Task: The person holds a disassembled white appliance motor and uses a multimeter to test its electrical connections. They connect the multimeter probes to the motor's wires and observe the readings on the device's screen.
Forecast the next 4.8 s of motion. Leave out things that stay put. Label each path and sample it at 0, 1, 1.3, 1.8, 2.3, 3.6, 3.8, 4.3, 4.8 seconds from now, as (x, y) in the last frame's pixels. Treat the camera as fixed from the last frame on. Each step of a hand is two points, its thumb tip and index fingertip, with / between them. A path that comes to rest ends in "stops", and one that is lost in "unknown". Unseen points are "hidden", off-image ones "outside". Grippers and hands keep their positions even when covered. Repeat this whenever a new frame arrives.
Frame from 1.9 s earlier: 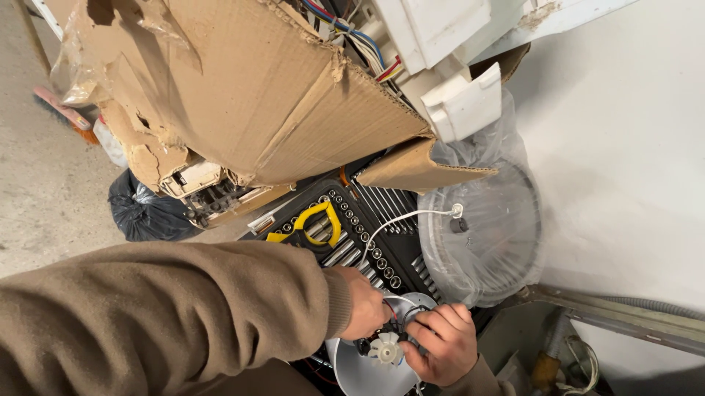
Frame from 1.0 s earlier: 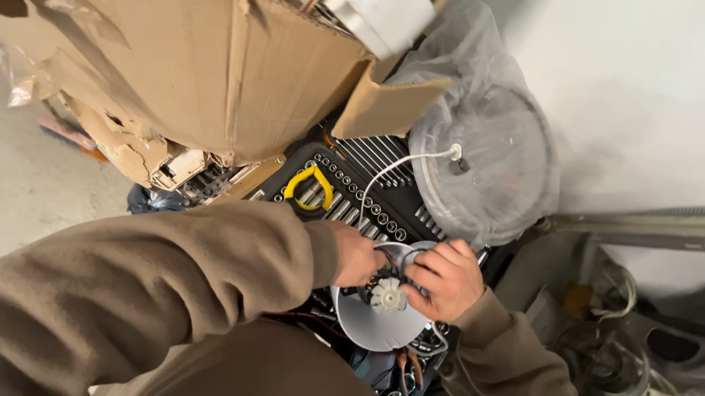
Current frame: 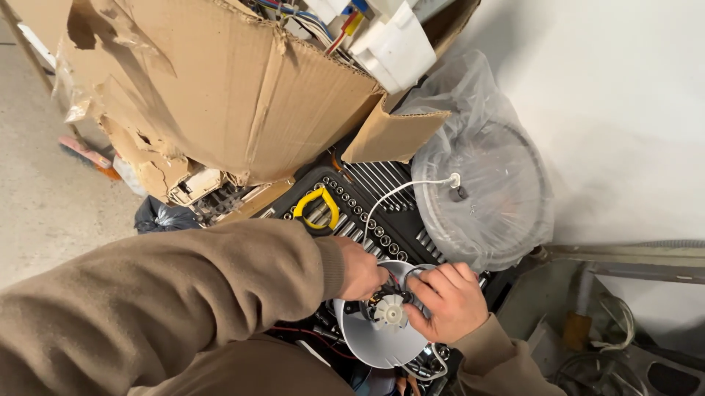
white appliance motor housing with fan: (383, 314) (385, 313) (383, 313) (386, 311) (384, 309) (382, 308) (383, 306) (392, 305) (384, 296)
black multimeter probe: hidden hidden (385, 285) (385, 279) (370, 274) (378, 281) (379, 280) hidden hidden
left hand: (368, 293)/(369, 284) (366, 296)/(369, 282) (368, 292)/(365, 280) (367, 287)/(373, 270) (358, 285)/(365, 261) (362, 291)/(364, 268) (354, 280)/(364, 267) (350, 285)/(365, 275) (352, 290)/(366, 271)
right hand: (406, 308)/(409, 280) (412, 305)/(431, 281) (388, 294)/(394, 275) (392, 289)/(394, 275) (389, 289)/(392, 275) (389, 289)/(389, 277) (390, 286)/(392, 276) (434, 296)/(441, 274) (423, 304)/(422, 291)

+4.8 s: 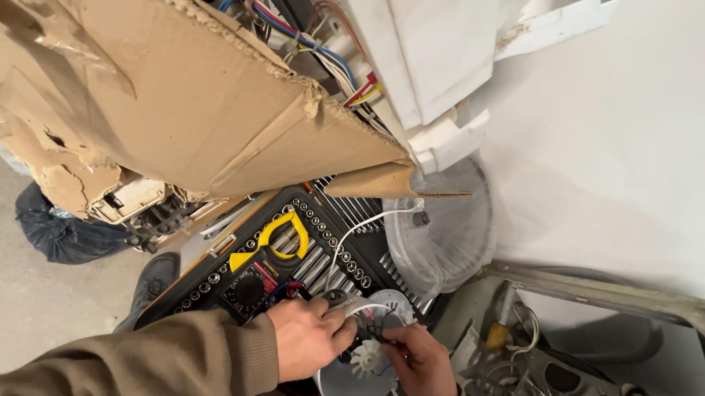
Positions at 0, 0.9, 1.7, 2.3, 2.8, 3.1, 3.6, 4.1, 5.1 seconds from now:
right hand: (387, 348)/(388, 335) (384, 353)/(391, 338) (388, 363)/(396, 330) (383, 363)/(387, 334) (384, 365)/(386, 335) (385, 364)/(386, 336) (387, 361)/(386, 338) (386, 359)/(387, 339) (403, 354)/(390, 323)

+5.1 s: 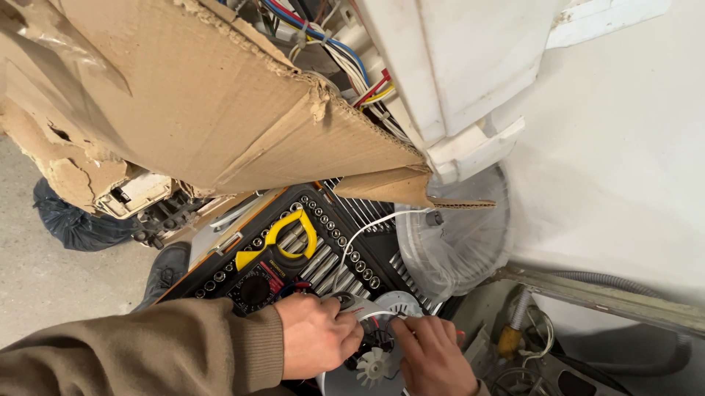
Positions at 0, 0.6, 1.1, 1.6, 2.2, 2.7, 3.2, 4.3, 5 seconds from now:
white appliance motor housing with fan: (366, 359) (365, 358) (365, 359) (366, 358) (365, 357) (367, 356) (366, 351) (383, 355) (383, 355)
red multimeter probe: (445, 332) (410, 338) (407, 337) (406, 336) (406, 335) (406, 333) (432, 335) hidden hidden
left hand: (331, 347)/(342, 326) (332, 347)/(348, 323) (331, 348)/(348, 323) (331, 347)/(342, 325) (328, 350)/(345, 324) (325, 353)/(346, 324) (323, 340)/(344, 316) outside outside
right hand: (408, 356)/(395, 323) (413, 357)/(408, 339) (412, 344)/(406, 339) (409, 346)/(406, 340) (417, 350)/(408, 340) (410, 350)/(405, 339) (429, 343)/(425, 317) outside outside

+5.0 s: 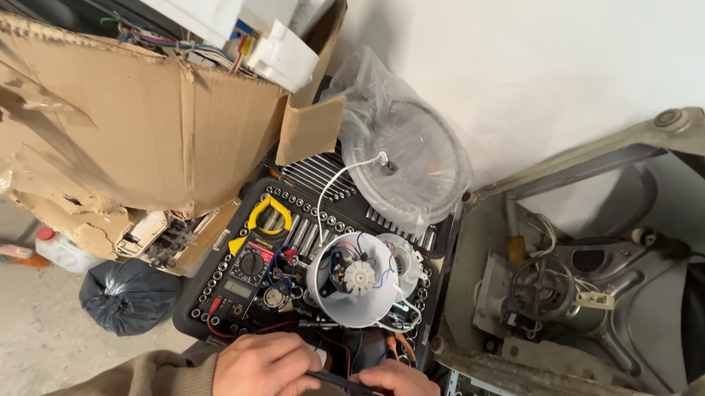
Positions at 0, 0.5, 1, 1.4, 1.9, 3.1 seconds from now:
black multimeter probe: (342, 382) outside outside outside (338, 385) (330, 376)
left hand: (311, 390)/(311, 367) outside/(320, 388) outside outside/(318, 395) (297, 381)/(310, 358) (306, 384)/(325, 364)
right hand: (367, 389)/(363, 374) outside outside outside outside (349, 382)/(353, 374)

